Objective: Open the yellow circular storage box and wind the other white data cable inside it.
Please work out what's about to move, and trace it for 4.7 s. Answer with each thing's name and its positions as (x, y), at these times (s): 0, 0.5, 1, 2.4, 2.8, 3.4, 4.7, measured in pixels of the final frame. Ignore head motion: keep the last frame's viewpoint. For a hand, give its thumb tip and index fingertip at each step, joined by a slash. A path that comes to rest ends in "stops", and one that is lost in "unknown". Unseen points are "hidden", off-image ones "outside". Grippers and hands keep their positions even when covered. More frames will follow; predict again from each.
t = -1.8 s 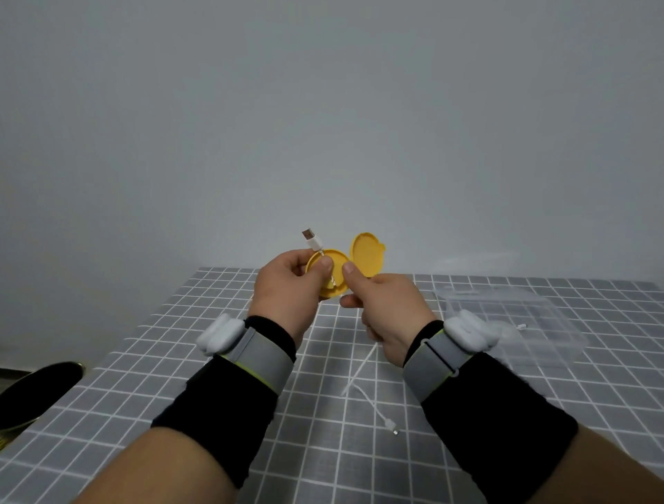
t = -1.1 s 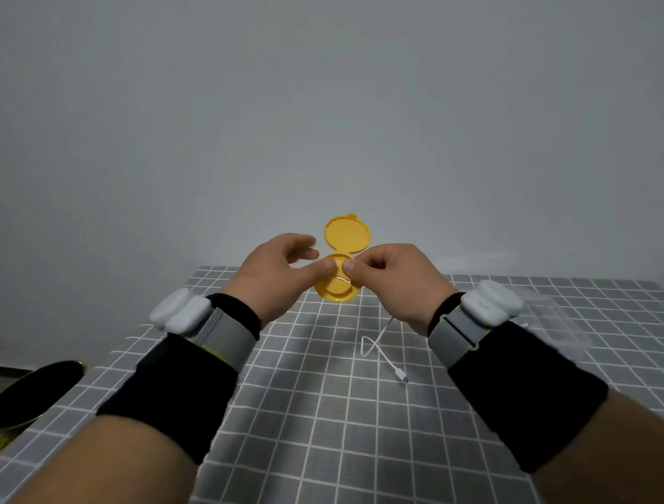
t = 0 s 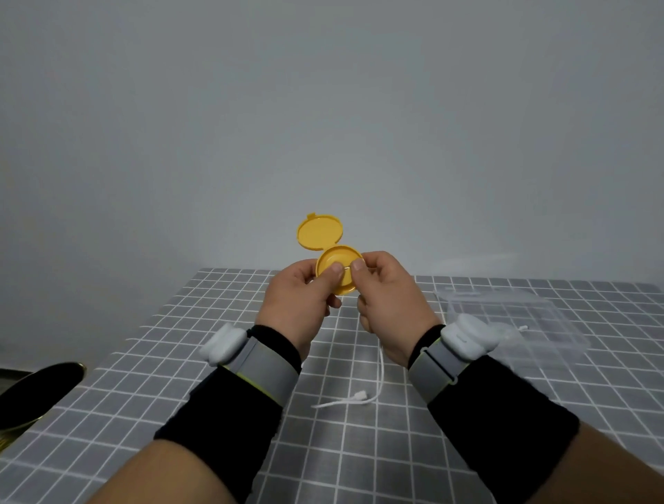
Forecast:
yellow round storage box: (340, 268) (345, 273) (347, 300) (345, 294) (341, 281) (343, 282) (337, 285)
white data cable: (381, 364) (399, 362) (409, 355) (399, 359) (390, 372) (394, 358) (388, 361)
left hand: (338, 266)/(340, 273) (338, 266)/(333, 288) (348, 304)/(339, 293) (346, 286)/(346, 294) (342, 272)/(340, 275) (346, 276)/(340, 269) (339, 279)/(334, 270)
right hand: (351, 258)/(348, 262) (350, 265)/(353, 267) (345, 288)/(343, 286) (342, 301)/(336, 272) (364, 260)/(357, 258) (358, 267)/(356, 276) (353, 274)/(353, 283)

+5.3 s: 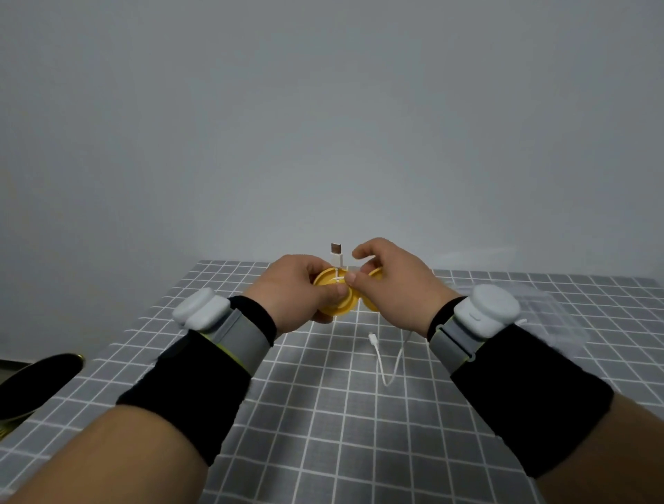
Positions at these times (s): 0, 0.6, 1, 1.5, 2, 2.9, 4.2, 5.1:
yellow round storage box: (337, 291) (331, 272) (333, 262) (337, 268) (337, 278) (340, 267) (343, 286) (340, 281)
white data cable: (399, 356) (334, 261) (337, 252) (339, 269) (336, 265) (339, 258) (342, 279) (343, 285)
left hand: (347, 285)/(342, 282) (335, 266)/(333, 263) (335, 255)/(338, 256) (331, 260)/(314, 248) (341, 273)/(341, 275) (341, 261)/(347, 263) (344, 274)/(345, 251) (339, 272)/(339, 275)
right hand: (346, 268)/(351, 256) (350, 258)/(390, 221) (352, 255)/(344, 270) (348, 254)/(347, 264) (348, 258)/(345, 268) (349, 260)/(349, 266) (346, 275)/(352, 278) (358, 275)/(349, 268)

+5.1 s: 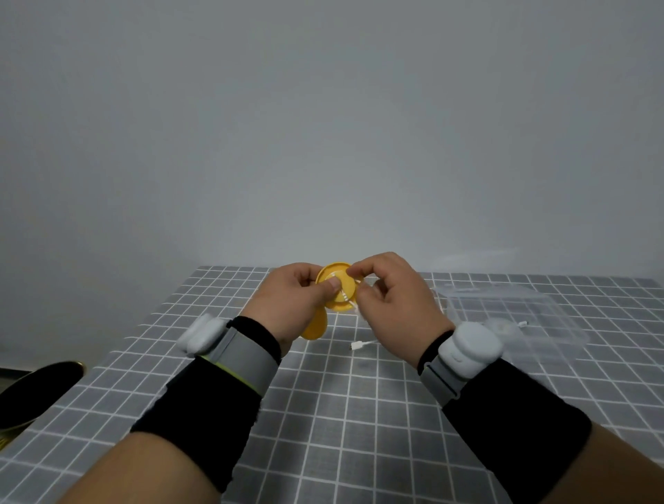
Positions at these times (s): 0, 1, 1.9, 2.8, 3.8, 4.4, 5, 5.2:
yellow round storage box: (338, 287) (335, 288) (339, 302) (342, 276) (338, 289) (334, 275) (336, 293) (335, 287)
white data cable: (341, 291) (342, 294) (340, 296) (347, 268) (338, 284) (335, 274) (341, 295) (342, 284)
left hand: (337, 278)/(337, 281) (336, 280)/(332, 282) (342, 297)/(340, 287) (340, 272)/(335, 265) (334, 275)/(332, 269) (326, 267)/(322, 264) (341, 283)/(335, 289) (338, 276)/(336, 283)
right hand: (356, 281)/(347, 274) (354, 275)/(356, 254) (345, 283)/(347, 285) (349, 254)/(350, 270) (353, 264)/(380, 247) (350, 261)/(345, 276) (337, 271)/(344, 282) (343, 260)/(343, 272)

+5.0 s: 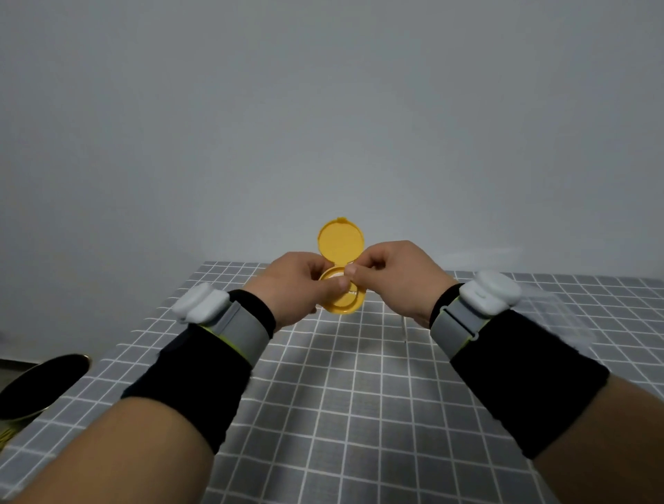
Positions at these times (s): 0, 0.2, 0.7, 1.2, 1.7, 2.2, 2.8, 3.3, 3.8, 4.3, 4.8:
yellow round storage box: (342, 288) (342, 282) (341, 267) (349, 269) (354, 289) (349, 281) (338, 282) (336, 281) (337, 282) (341, 283) (348, 284)
white data cable: (348, 290) (348, 280) (346, 262) (352, 263) (353, 288) (347, 274) (338, 275) (335, 275) (334, 274) (340, 277) (347, 277)
left hand: (348, 278)/(341, 285) (345, 272)/(343, 278) (337, 255)/(341, 260) (346, 256)/(350, 277) (356, 289)/(350, 280) (353, 275)/(348, 278) (341, 274)/(340, 281) (338, 274)/(335, 284) (347, 279)/(338, 289) (349, 279)/(341, 287) (354, 280)/(350, 288)
right hand: (344, 266)/(350, 277) (350, 255)/(350, 268) (358, 251)/(350, 263) (364, 249)/(358, 258) (353, 267)/(351, 275) (367, 258)/(364, 258) (361, 277)/(360, 282) (357, 297)/(355, 286) (355, 290)/(351, 297) (349, 303)/(348, 296) (348, 291)/(358, 295)

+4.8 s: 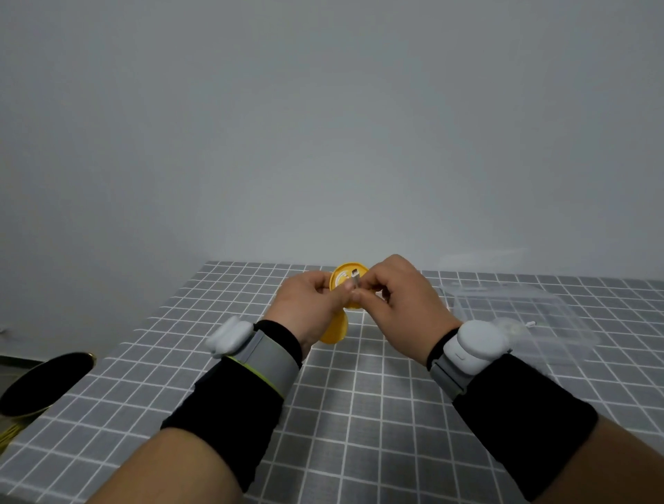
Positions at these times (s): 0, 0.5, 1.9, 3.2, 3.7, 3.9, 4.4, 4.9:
yellow round storage box: (349, 285) (348, 287) (350, 302) (356, 304) (352, 303) (344, 295) stops
white data cable: (348, 277) (349, 283) (353, 297) (354, 301) (352, 301) (345, 297) (347, 281) (374, 300)
left hand: (355, 281)/(351, 289) (347, 282)/(349, 285) (344, 275)/(333, 299) (341, 286)/(341, 298) (344, 294)/(345, 290) (337, 285)/(338, 287) (338, 284)/(341, 280) (337, 275)/(343, 275)
right hand: (349, 292)/(359, 296) (357, 283)/(361, 293) (350, 299)/(354, 282) (359, 296)/(358, 282) (358, 298)/(352, 268) (374, 319)/(346, 280) (344, 311)/(349, 292) (348, 301)/(355, 266)

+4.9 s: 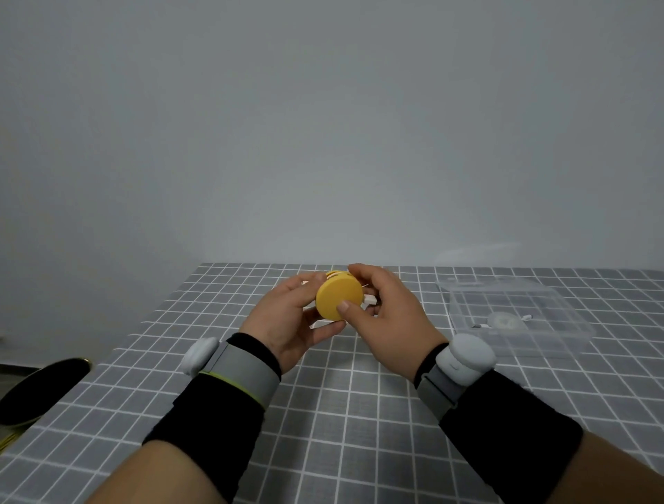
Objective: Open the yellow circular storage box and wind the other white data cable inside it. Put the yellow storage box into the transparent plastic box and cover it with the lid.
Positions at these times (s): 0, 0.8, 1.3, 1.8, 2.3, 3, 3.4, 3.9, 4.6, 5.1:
yellow round storage box: (339, 296) (344, 300) (346, 300) (351, 296) (380, 285) (456, 265) (490, 268) (510, 302) (503, 318) (503, 318)
white data cable: (366, 299) (313, 292) (315, 292) (323, 279) (394, 316) (453, 293) (470, 286) (532, 296) (527, 308) (527, 308)
left hand: (328, 276)/(335, 275) (343, 297)/(340, 281) (345, 296)/(340, 283) (347, 290)/(337, 275) (371, 285)/(373, 284) (445, 263)/(442, 261) (485, 264)/(479, 265) (507, 295)/(500, 291) (499, 276)/(491, 278) (462, 265)/(453, 281)
right hand: (340, 301)/(347, 266) (350, 290)/(349, 282) (351, 289)/(352, 285) (360, 282)/(359, 279) (392, 274)/(392, 280) (470, 252)/(461, 266) (501, 261)/(494, 269) (555, 264)/(567, 267) (547, 265)/(548, 267) (544, 261)/(545, 286)

